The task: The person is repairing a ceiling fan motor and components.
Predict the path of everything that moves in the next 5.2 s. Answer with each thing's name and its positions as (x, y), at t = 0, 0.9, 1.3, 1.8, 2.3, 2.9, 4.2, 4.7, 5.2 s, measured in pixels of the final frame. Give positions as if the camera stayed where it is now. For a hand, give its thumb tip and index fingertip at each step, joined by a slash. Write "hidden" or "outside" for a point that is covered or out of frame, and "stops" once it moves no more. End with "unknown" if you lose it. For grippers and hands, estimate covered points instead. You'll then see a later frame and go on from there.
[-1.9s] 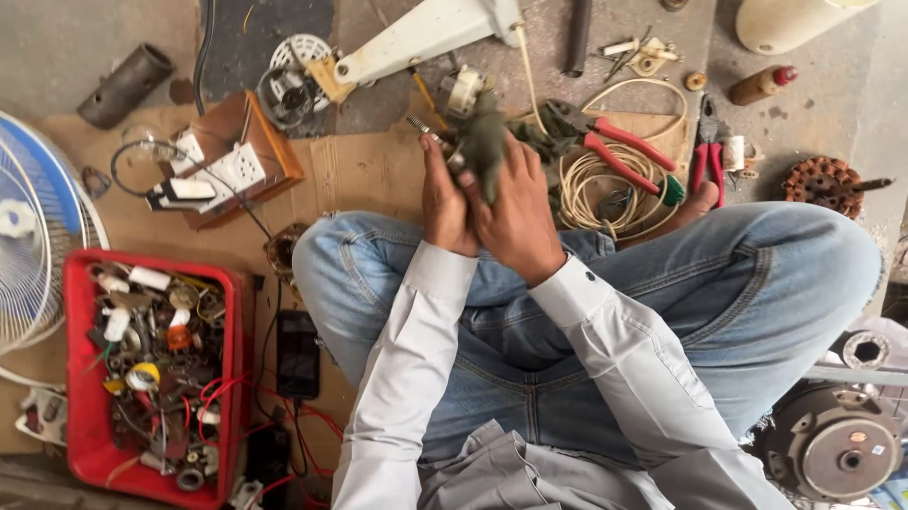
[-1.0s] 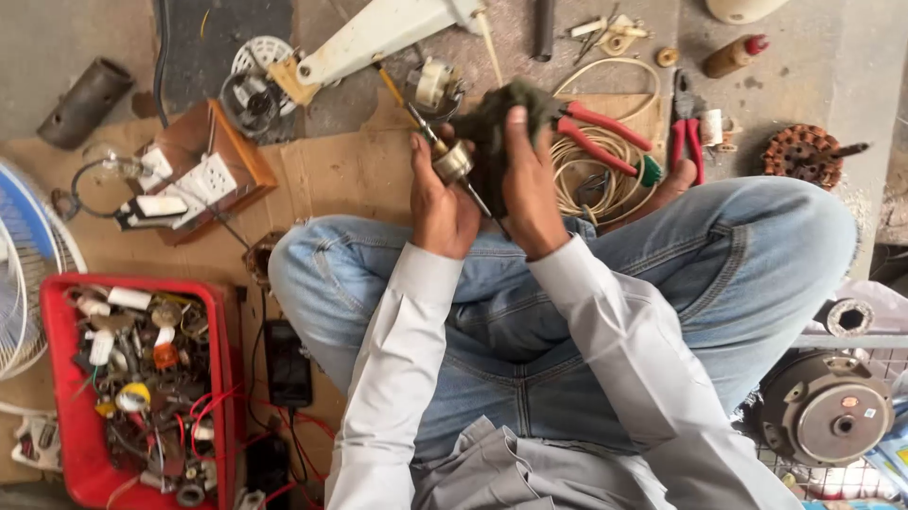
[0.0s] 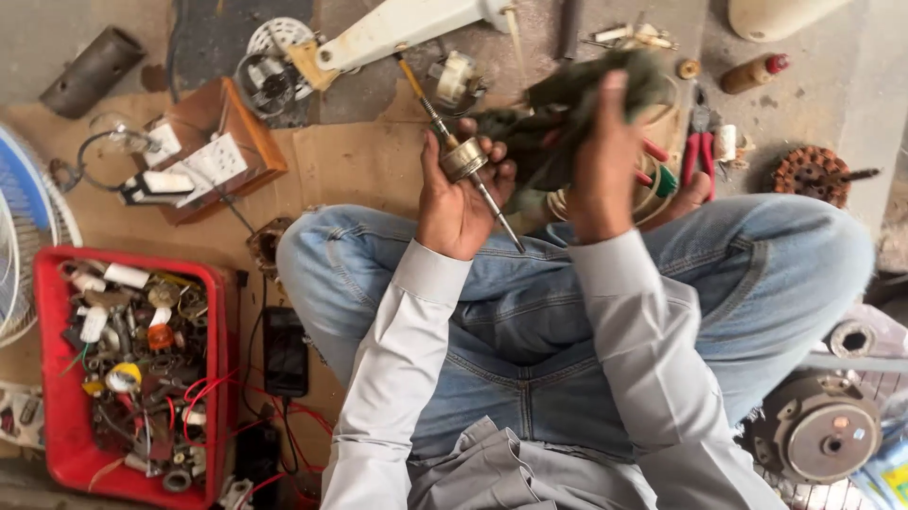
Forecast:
metal motor rotor with shaft: (463, 159) (366, 113) (319, 107) (474, 121) (530, 102) (548, 119) (496, 177) (478, 165) (491, 164)
dark green rag: (575, 120) (581, 131) (646, 119) (593, 171) stops
motor end cover with cream gearbox: (454, 81) (454, 81) (454, 81) (454, 81) (454, 81) (437, 74) (442, 131) (417, 137) (425, 136)
left hand: (427, 129)/(467, 126) (305, 109)/(353, 96) (270, 103)/(307, 86) (431, 108)/(457, 88) (458, 78)/(472, 67) (407, 82)/(420, 64) (390, 157)/(412, 91) (415, 184)/(391, 98) (414, 184)/(392, 89)
right hand: (615, 82)/(594, 83) (665, 47)/(666, 9) (761, 14)/outside (490, 174)/(508, 116) (568, 136)/(559, 111) (596, 144)/(582, 123) (514, 181)/(511, 163) (507, 191)/(505, 165) (519, 192)/(519, 168)

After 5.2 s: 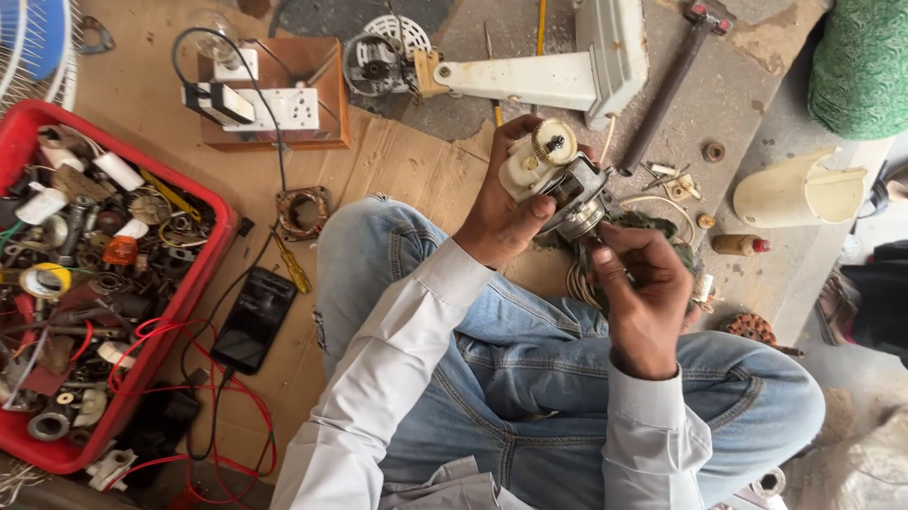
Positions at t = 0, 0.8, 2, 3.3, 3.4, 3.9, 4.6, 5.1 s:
metal motor rotor with shaft: (582, 218) (581, 219) (588, 236) (668, 248) (669, 254) (651, 255) (540, 195) (507, 163)
motor end cover with cream gearbox: (553, 170) (553, 172) (537, 164) (518, 161) (518, 161) (518, 161) hidden hidden
white fan stand with motor housing: (536, 79) (536, 79) (536, 79) (526, 82) (524, 84) (556, 82) (606, 78) (588, 78)
left hand: (546, 204)/(540, 119) (538, 216)/(543, 119) (542, 162)/(537, 131) (361, 73)/(372, 79) (357, 76)/(367, 84) (392, 95)/(383, 80) (474, 162)/(439, 103) (472, 172)/(437, 105)
right hand: (597, 251)/(603, 232) (596, 256)/(602, 246) (577, 252)/(615, 220) (709, 250)/(661, 232) (709, 257)/(668, 232) (678, 271)/(667, 220) (521, 219)/(564, 177) (490, 193)/(527, 152)

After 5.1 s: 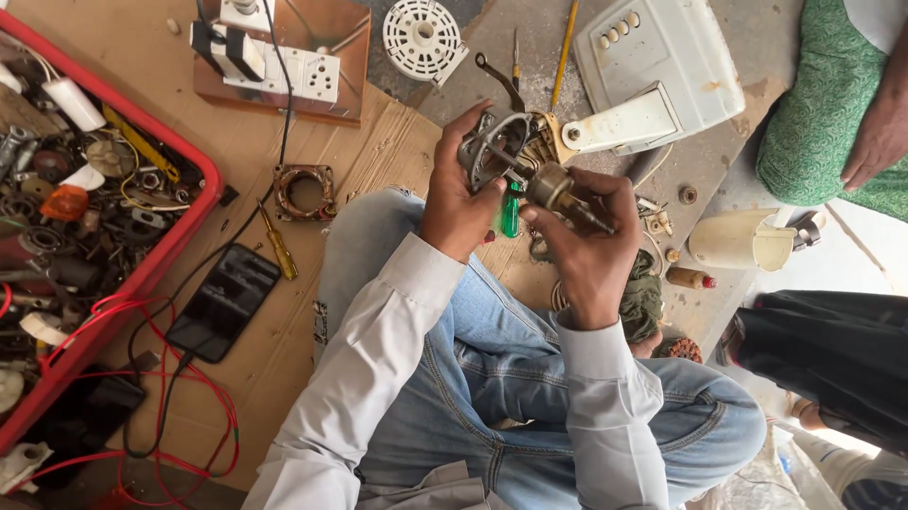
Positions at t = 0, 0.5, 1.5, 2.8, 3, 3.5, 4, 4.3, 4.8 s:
metal motor rotor with shaft: (550, 187) (543, 174) (537, 164) (532, 166) (527, 166) (532, 164) (532, 163) (530, 161) (575, 201)
white fan stand with motor housing: (633, 120) (632, 125) (642, 117) (629, 113) (628, 113) (635, 111) (637, 113) (649, 112) (656, 117)
left hand: (499, 185)/(485, 109) (513, 189)/(504, 113) (532, 188)/(520, 110) (529, 199)/(514, 111) (522, 196)/(507, 110) (526, 192)/(512, 108) (524, 194)/(509, 109) (521, 194)/(518, 104) (520, 185)/(519, 109)
right hand: (526, 214)/(573, 181) (526, 200)/(564, 175) (521, 190)/(562, 159) (599, 193)/(578, 218) (591, 196)/(569, 223) (594, 196)/(573, 219) (580, 196)/(583, 203) (522, 190)/(555, 137) (563, 218)/(591, 184)

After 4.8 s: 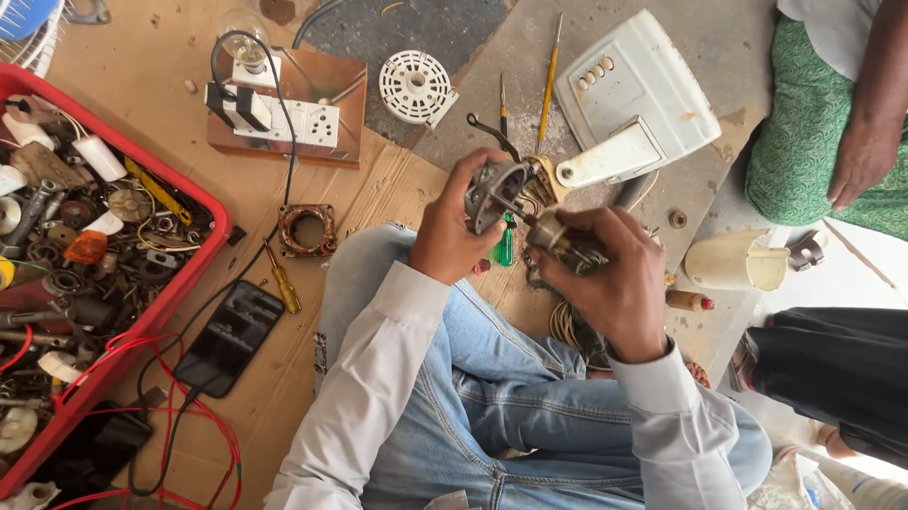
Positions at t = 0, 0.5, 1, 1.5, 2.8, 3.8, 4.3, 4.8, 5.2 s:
metal motor rotor with shaft: (550, 234) (628, 286) (592, 290) (582, 273) (563, 299) (529, 266) (515, 237) stops
white fan stand with motor housing: (621, 153) (588, 153) (509, 154) (502, 156) stops
left hand: (500, 220)/(495, 151) (466, 201)/(427, 129) (394, 149)/(337, 106) (536, 237)/(514, 203) (556, 315)/(567, 281) (527, 272)/(533, 249) (508, 244)/(512, 223) (517, 243)/(536, 247) (507, 231)/(524, 221)
right hand: (540, 250)/(564, 217) (640, 282)/(644, 268) (623, 294)/(594, 279) (605, 289)/(597, 268) (582, 295)/(576, 287) (603, 258)/(604, 248) (615, 247)/(630, 235) (576, 279)/(554, 266) (572, 287)/(554, 271)

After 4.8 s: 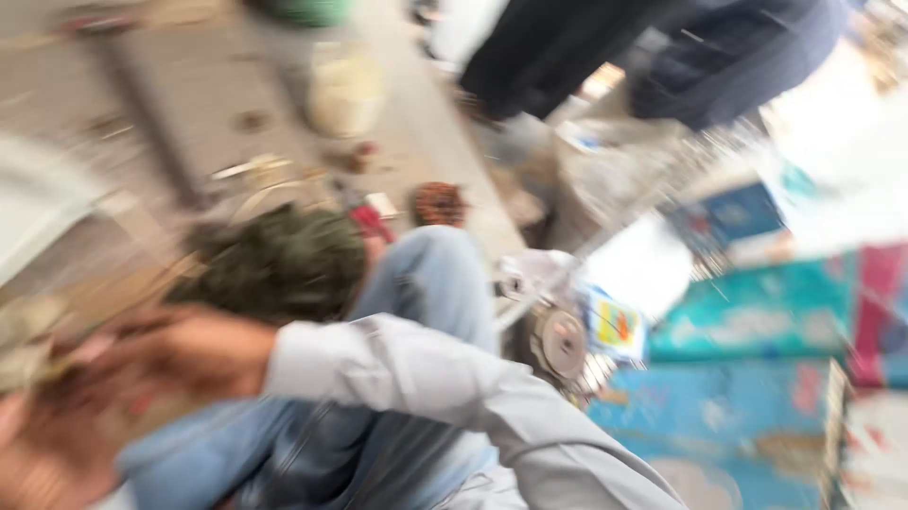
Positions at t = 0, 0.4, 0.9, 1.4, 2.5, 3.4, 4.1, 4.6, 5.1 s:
metal motor rotor with shaft: (43, 371) (23, 377) outside outside (26, 395) outside (166, 426) (122, 419) (65, 418)
dark green rag: (277, 262) (277, 262) (277, 262) (277, 262) (138, 370) (238, 333) (222, 341) (183, 344) (233, 284)
left hand: (62, 369)/(99, 331) outside/(22, 354) outside outside (47, 400)/(24, 405) outside (130, 464)/(79, 400) (176, 411)/(74, 425) (110, 413)/(9, 439)
right hand: (124, 337)/(104, 347) (130, 349)/(111, 350) (199, 215)/(192, 210) (216, 233)/(212, 211) (88, 415)/(18, 387) (207, 320)/(181, 317) (203, 391)/(160, 378) (161, 394)/(122, 379) (223, 303)/(204, 290)

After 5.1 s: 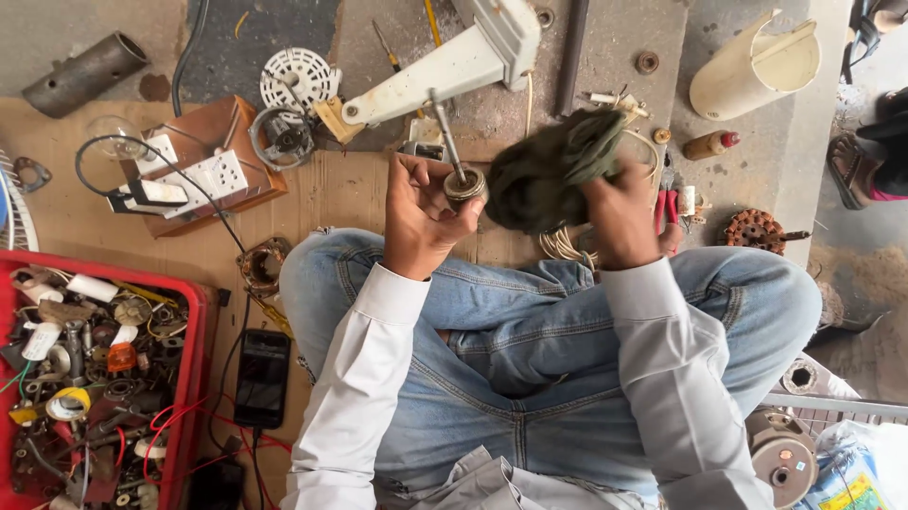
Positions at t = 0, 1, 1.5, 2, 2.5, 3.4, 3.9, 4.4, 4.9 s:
metal motor rotor with shaft: (464, 188) (540, 177) (497, 168) (520, 182) (497, 164) (492, 164) (498, 200) (506, 164) (517, 179)
dark green rag: (553, 173) (507, 204) (503, 192) (497, 200) (506, 190) (497, 193) (485, 205) (478, 199) (490, 196)
left hand: (486, 206)/(434, 178) (457, 180)/(481, 173) (492, 188)/(482, 168) (464, 195)/(472, 173) (485, 196)/(477, 173) (474, 198)/(474, 178) (465, 192)/(468, 177) (467, 179)/(476, 159) (469, 181)/(463, 170)
right hand: (577, 184)/(573, 164) (580, 155)/(535, 147) (516, 199)/(516, 158) (550, 182)/(531, 169) (515, 195)/(518, 162) (502, 198)/(511, 162) (522, 207)/(520, 184) (514, 211)/(543, 158) (540, 185)/(535, 155)

